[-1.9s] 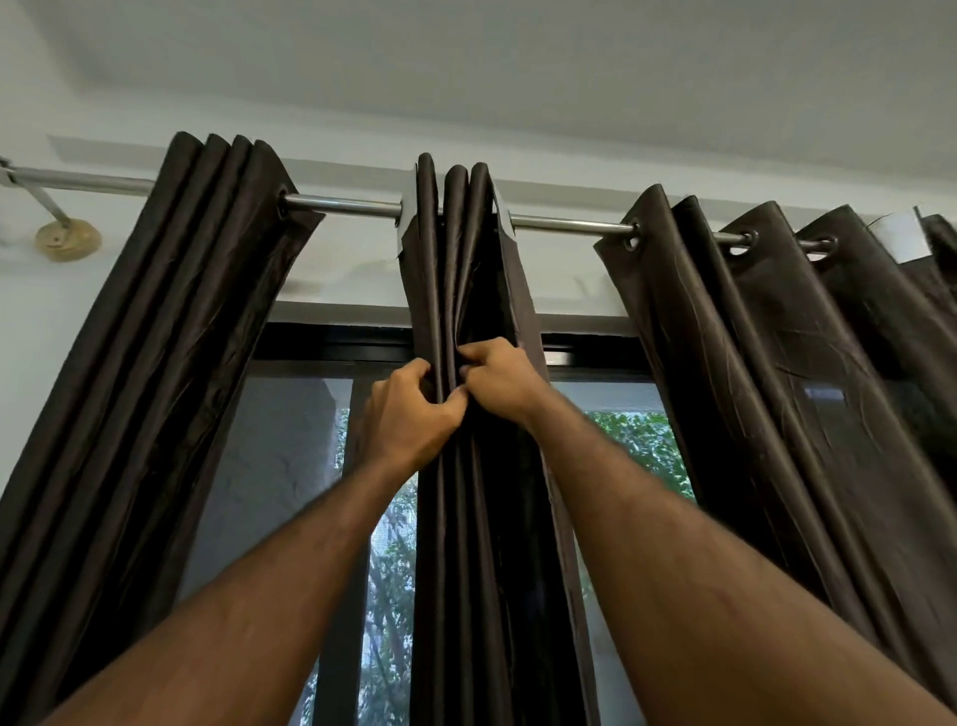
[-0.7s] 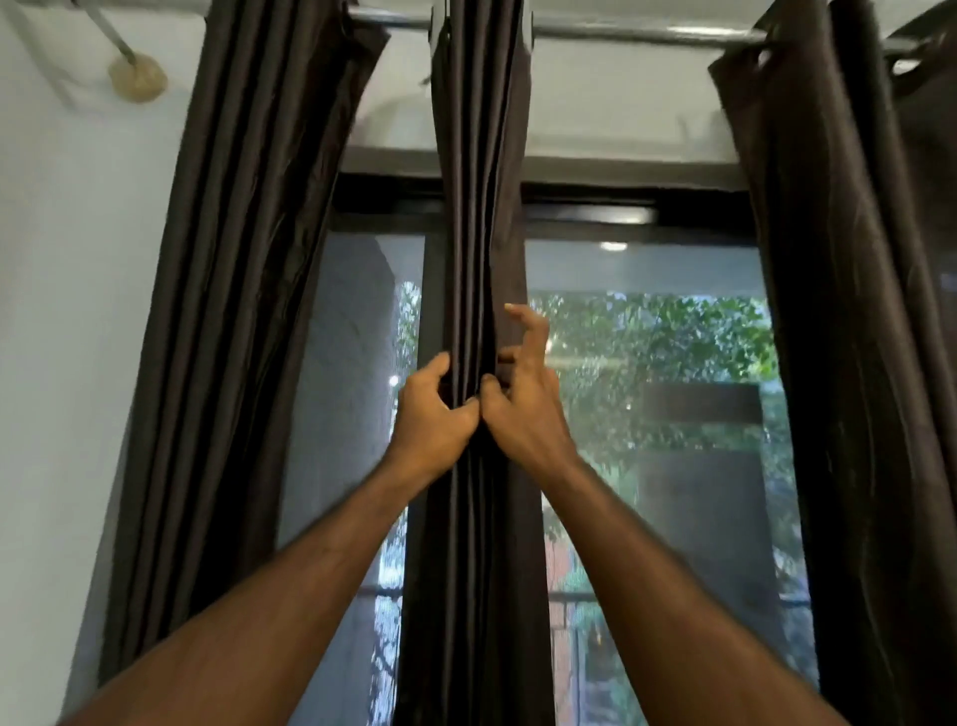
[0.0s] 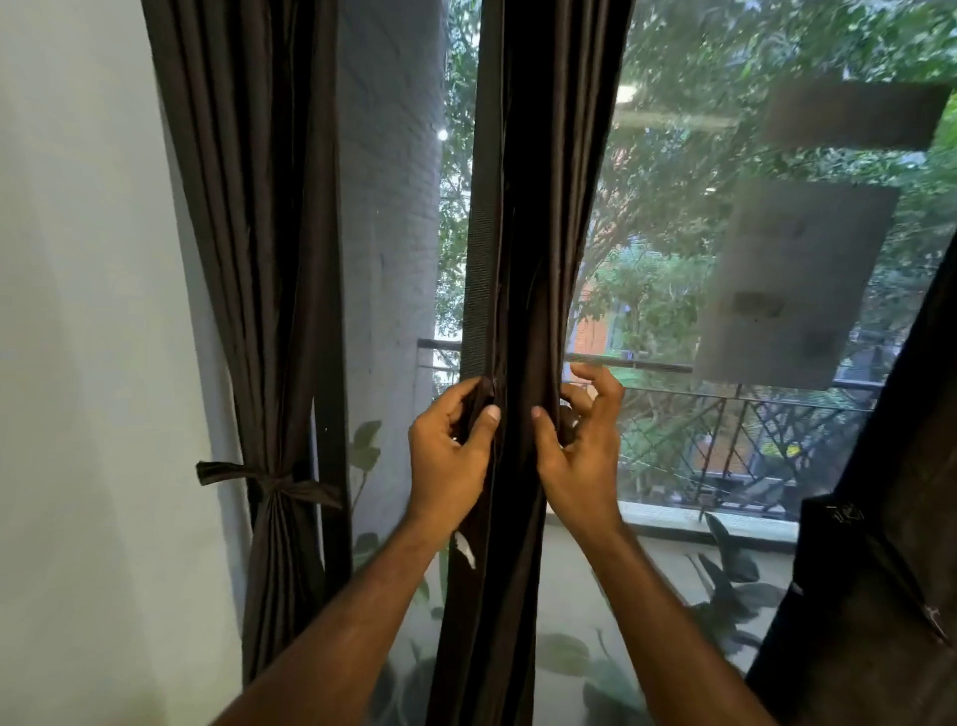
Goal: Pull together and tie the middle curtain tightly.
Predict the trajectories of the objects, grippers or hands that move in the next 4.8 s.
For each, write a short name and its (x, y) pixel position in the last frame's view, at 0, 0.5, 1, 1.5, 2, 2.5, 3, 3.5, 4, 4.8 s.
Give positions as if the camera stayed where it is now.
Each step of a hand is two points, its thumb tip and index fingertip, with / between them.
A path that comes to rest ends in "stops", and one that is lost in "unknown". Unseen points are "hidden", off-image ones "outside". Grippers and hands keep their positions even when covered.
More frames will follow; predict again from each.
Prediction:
dark brown curtain: (520, 352) (522, 331) (525, 340) (528, 357) (555, 342) (534, 339) (551, 343) (536, 334) (547, 362) (537, 383)
brown tie-back strap with white ends: (467, 542) (465, 478) (468, 504) (459, 512) (474, 522) (434, 506) (488, 525) (459, 505) (469, 512) (464, 512)
left hand: (495, 410)/(490, 374) (481, 372)/(484, 368) (503, 400)/(507, 385) (466, 379)/(475, 380) (501, 386)/(497, 383) (452, 386)/(459, 383) (517, 393)/(506, 399) (475, 381)/(477, 390) (495, 391)/(492, 395) (496, 386)/(482, 408)
right hand: (542, 408)/(571, 364) (521, 408)/(544, 377) (537, 421)/(540, 398) (535, 438)/(532, 427) (500, 445)/(500, 435) (550, 421)/(554, 414) (500, 438)/(497, 440) (530, 417)/(549, 395) (519, 434)/(514, 417) (557, 421)/(571, 404)

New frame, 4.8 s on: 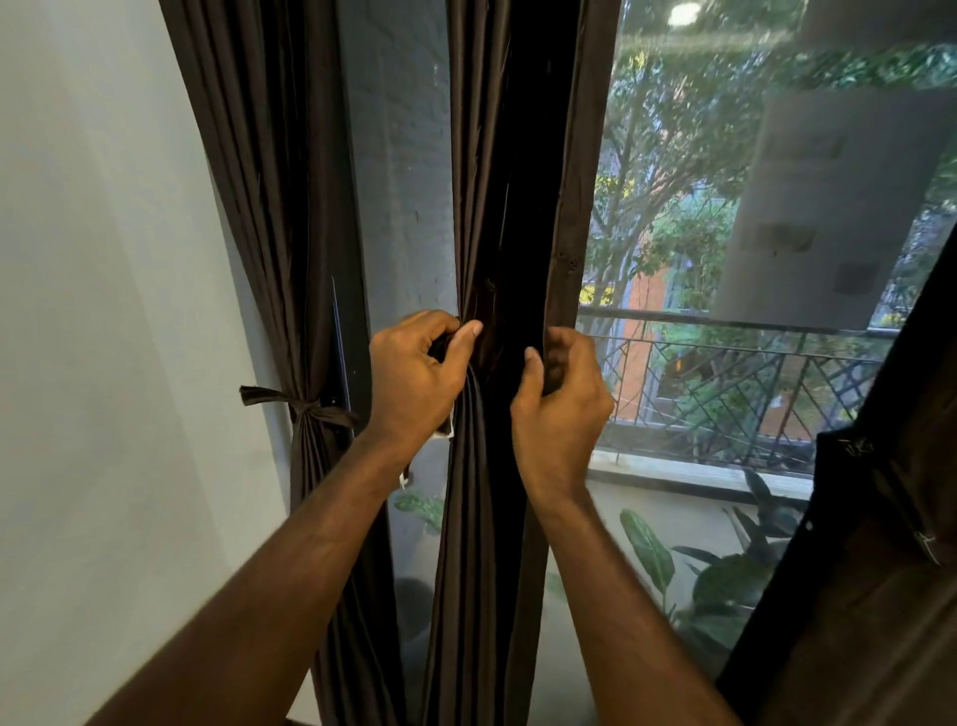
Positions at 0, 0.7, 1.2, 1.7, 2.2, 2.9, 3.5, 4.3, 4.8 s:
dark brown curtain: (511, 314) (505, 301) (488, 310) (472, 298) (477, 299) (489, 295) (484, 294) (472, 291) (451, 284)
brown tie-back strap with white ends: (443, 428) (444, 430) (413, 431) (416, 417) (414, 421) (412, 426) (402, 425) (398, 426) (368, 425)
left hand: (471, 317)/(462, 338) (470, 317)/(473, 340) (445, 324)/(440, 344) (426, 314)/(419, 340) (436, 318)/(424, 346) (462, 327)/(447, 346) (430, 320)/(417, 345) (449, 327)/(441, 346) (416, 328)/(401, 349)
right hand: (531, 349)/(545, 334) (486, 365)/(477, 369) (545, 350)/(558, 333) (520, 361)/(515, 370) (469, 387)/(467, 399) (447, 385)/(441, 390) (535, 348)/(534, 347) (443, 374)/(440, 359) (502, 347)/(519, 328)

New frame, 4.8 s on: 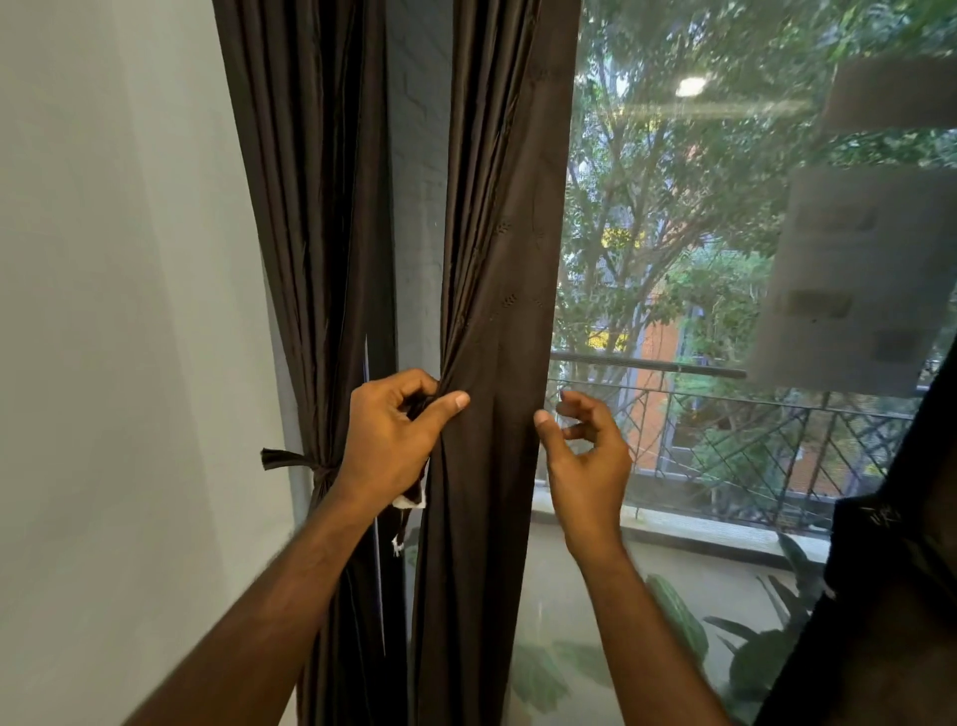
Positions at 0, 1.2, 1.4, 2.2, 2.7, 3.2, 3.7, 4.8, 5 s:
dark brown curtain: (496, 352) (496, 356) (494, 355) (473, 351) (455, 345) (449, 343) (448, 341) (473, 340) (472, 342)
brown tie-back strap with white ends: (410, 494) (424, 495) (431, 492) (416, 485) (408, 490) (488, 403) (485, 409) (453, 432) (454, 416)
left hand: (460, 394)/(445, 416) (490, 399)/(456, 419) (475, 392)/(448, 418) (450, 381)/(435, 384) (439, 389)/(450, 400) (449, 393)/(457, 376) (443, 385)/(443, 379) (466, 458)/(456, 442) (427, 429)/(435, 450)
right hand: (543, 412)/(560, 394) (471, 458)/(460, 431) (465, 458)/(450, 428) (499, 433)/(504, 410) (452, 433)/(442, 403) (437, 454)/(413, 436) (504, 405)/(505, 449) (465, 413)/(447, 432) (462, 441)/(448, 434)

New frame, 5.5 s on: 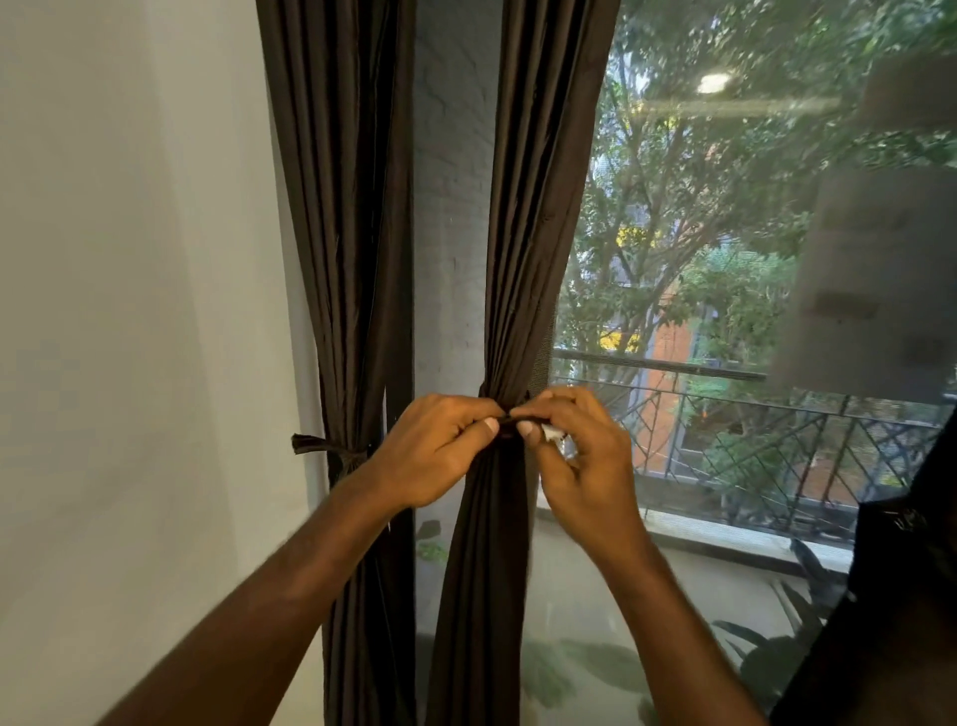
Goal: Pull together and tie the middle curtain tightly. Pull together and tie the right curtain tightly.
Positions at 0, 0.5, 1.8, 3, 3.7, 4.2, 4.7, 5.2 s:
dark brown curtain: (516, 344) (508, 337) (517, 328) outside stops
brown tie-back strap with white ends: (507, 421) (506, 396) (505, 409) (532, 385) (572, 367) hidden hidden hidden
left hand: (500, 415)/(494, 446) (496, 389)/(497, 422) (512, 384)/(497, 422) (506, 364)/(489, 378) (664, 199)/(630, 205) outside outside outside
right hand: (526, 424)/(513, 412) (501, 426)/(532, 375) (498, 397)/(509, 457) (588, 392)/(605, 429) (682, 234)/(682, 244) outside outside outside

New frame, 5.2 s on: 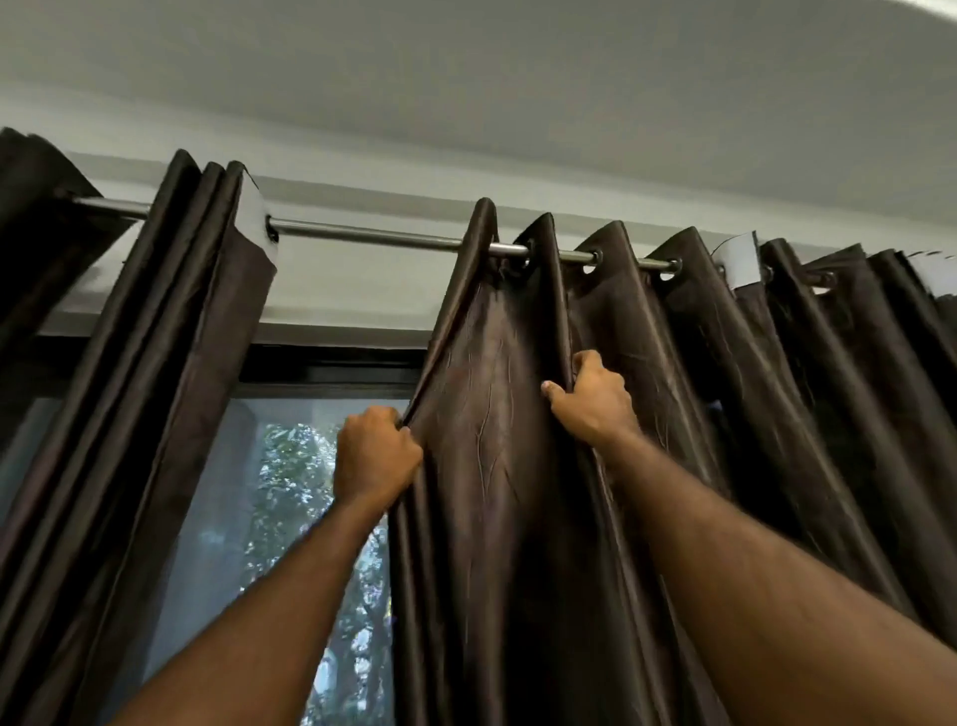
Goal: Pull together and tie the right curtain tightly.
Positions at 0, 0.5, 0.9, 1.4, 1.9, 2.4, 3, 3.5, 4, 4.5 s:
dark brown curtain: (553, 464) (592, 453) (671, 448) (658, 478) (573, 493) (593, 494) (507, 492) (553, 494) (537, 483) (534, 479)
left hand: (400, 443)/(392, 454) (444, 411)/(438, 420) (518, 392)/(494, 427) (494, 415)/(478, 425) (498, 415)/(481, 443) (485, 435)/(479, 451) (467, 442)/(470, 454) (508, 427)/(500, 451) (482, 426)/(483, 455) (485, 405)/(484, 390)
right hand: (546, 383)/(579, 364) (449, 377)/(438, 363) (507, 383)/(479, 365) (621, 402)/(642, 384) (487, 399)/(470, 401) (617, 397)/(644, 382) (495, 396)/(494, 411) (507, 389)/(521, 409) (519, 403)/(518, 394) (499, 396)/(501, 379)

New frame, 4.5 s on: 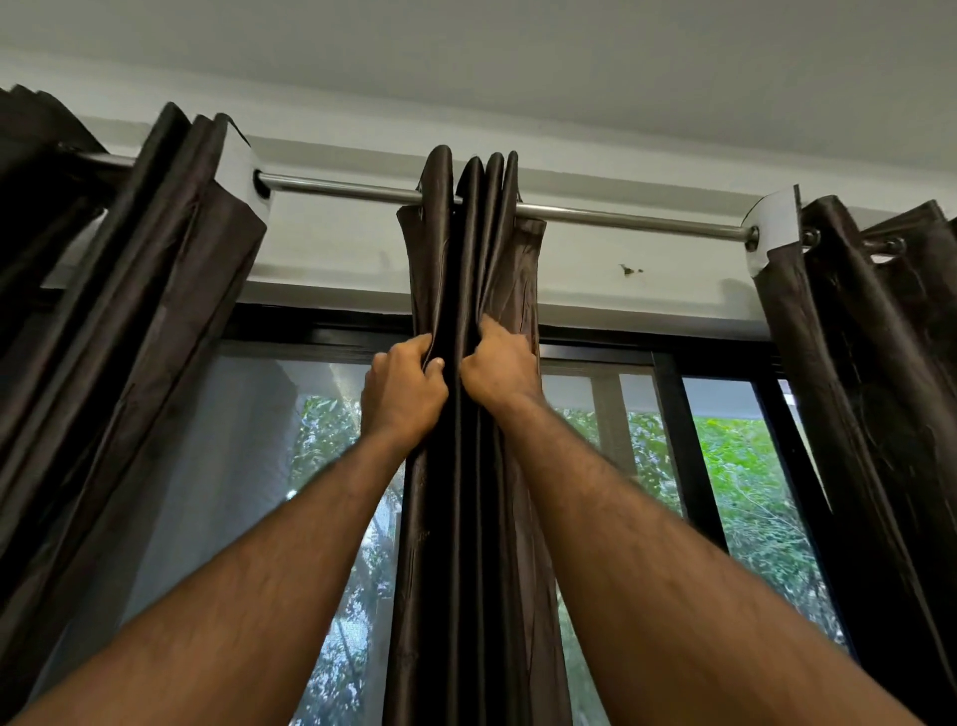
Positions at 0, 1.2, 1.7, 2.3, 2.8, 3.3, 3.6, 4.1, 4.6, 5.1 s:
dark brown curtain: (471, 434) outside outside outside outside outside outside outside outside outside
left hand: (441, 359)/(447, 346) outside outside outside outside outside outside outside outside outside
right hand: (463, 352)/(470, 337) outside outside outside outside outside outside outside outside outside

